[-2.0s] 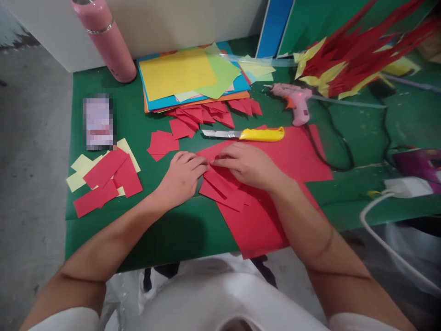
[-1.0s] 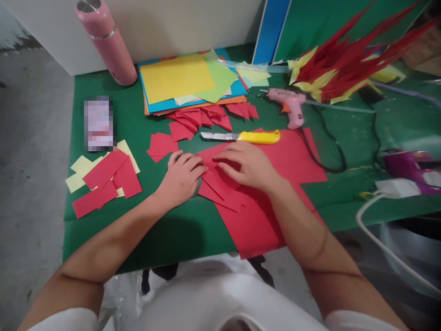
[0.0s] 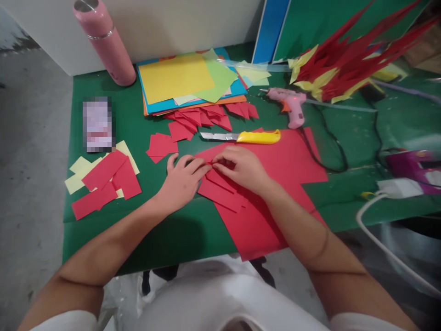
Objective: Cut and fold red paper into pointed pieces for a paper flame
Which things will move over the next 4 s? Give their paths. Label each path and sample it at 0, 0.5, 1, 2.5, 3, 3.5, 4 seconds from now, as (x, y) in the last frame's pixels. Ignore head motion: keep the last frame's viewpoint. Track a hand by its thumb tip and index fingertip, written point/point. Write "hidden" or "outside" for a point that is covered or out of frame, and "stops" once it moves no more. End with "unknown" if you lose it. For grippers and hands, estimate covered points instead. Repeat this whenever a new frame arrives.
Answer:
right hand: (214, 163)/(214, 165) (214, 165)/(215, 169) (216, 167)/(213, 169) (216, 168)/(214, 170) (225, 168)/(219, 171) (230, 165)/(230, 173) (212, 186)/(209, 170)

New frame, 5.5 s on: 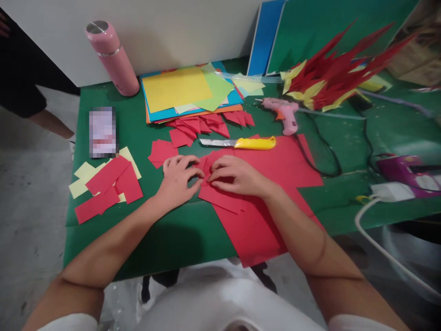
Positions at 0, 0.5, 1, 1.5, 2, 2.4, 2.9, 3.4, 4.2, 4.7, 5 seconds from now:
right hand: (213, 181)/(210, 184) (208, 176)/(211, 179) (207, 175)/(213, 178) (207, 175)/(213, 178) (206, 176)/(213, 178) (207, 175)/(213, 178) (206, 175)/(212, 178) (207, 175)/(213, 178) (206, 175)/(212, 175) (218, 169)/(222, 171) (217, 169)/(217, 174)

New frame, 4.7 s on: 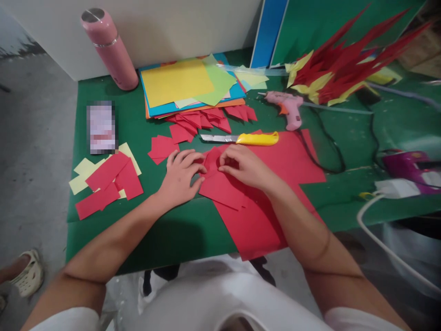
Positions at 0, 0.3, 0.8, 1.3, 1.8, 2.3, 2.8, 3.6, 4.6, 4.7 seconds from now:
small red paper strip: (218, 183) (219, 184) (216, 177) (215, 173) stops
left hand: (202, 175)/(205, 174) (203, 176)/(208, 177) (210, 183)/(217, 180) (213, 191)/(221, 179) stops
right hand: (219, 166)/(223, 168) (217, 165)/(218, 170) (223, 155)/(218, 151) (216, 156)/(213, 153) (214, 158)/(211, 162) (214, 159)/(209, 164) (215, 160)/(210, 165) (215, 161)/(210, 165) (222, 159)/(208, 159) (225, 157)/(211, 159)

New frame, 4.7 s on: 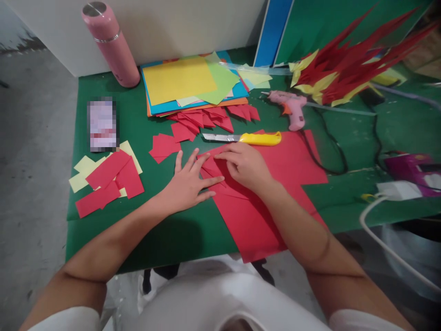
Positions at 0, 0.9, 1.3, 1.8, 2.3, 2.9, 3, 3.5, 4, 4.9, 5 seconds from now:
left hand: (215, 192)/(223, 179) (201, 166)/(195, 169) (199, 165)/(195, 168) (198, 163)/(193, 169) (207, 169)/(205, 172) (196, 171)/(208, 173) (196, 171)/(208, 174) (196, 171)/(208, 171) (199, 171)/(209, 172) stops
right hand: (227, 157)/(213, 158) (214, 168)/(210, 167) (211, 170)/(208, 167) (211, 170)/(206, 169) (213, 170)/(208, 171) (220, 171)/(206, 170) (220, 173)/(207, 170) (222, 172)/(208, 170) (221, 173)/(208, 170) (222, 166)/(206, 166) (222, 165)/(207, 165)

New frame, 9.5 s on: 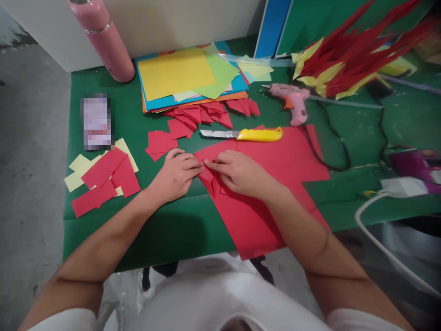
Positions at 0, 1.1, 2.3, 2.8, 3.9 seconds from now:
small red paper strip: (209, 177) (209, 177) (208, 178) (208, 177) (214, 170)
left hand: (194, 170)/(205, 173) (194, 168)/(205, 172) (191, 165)/(200, 174) (190, 168)/(194, 172) (205, 172)/(206, 173)
right hand: (218, 169)/(203, 164) (221, 168)/(205, 164) (218, 169)/(203, 163) (219, 169)/(203, 164) (211, 159)/(205, 146)

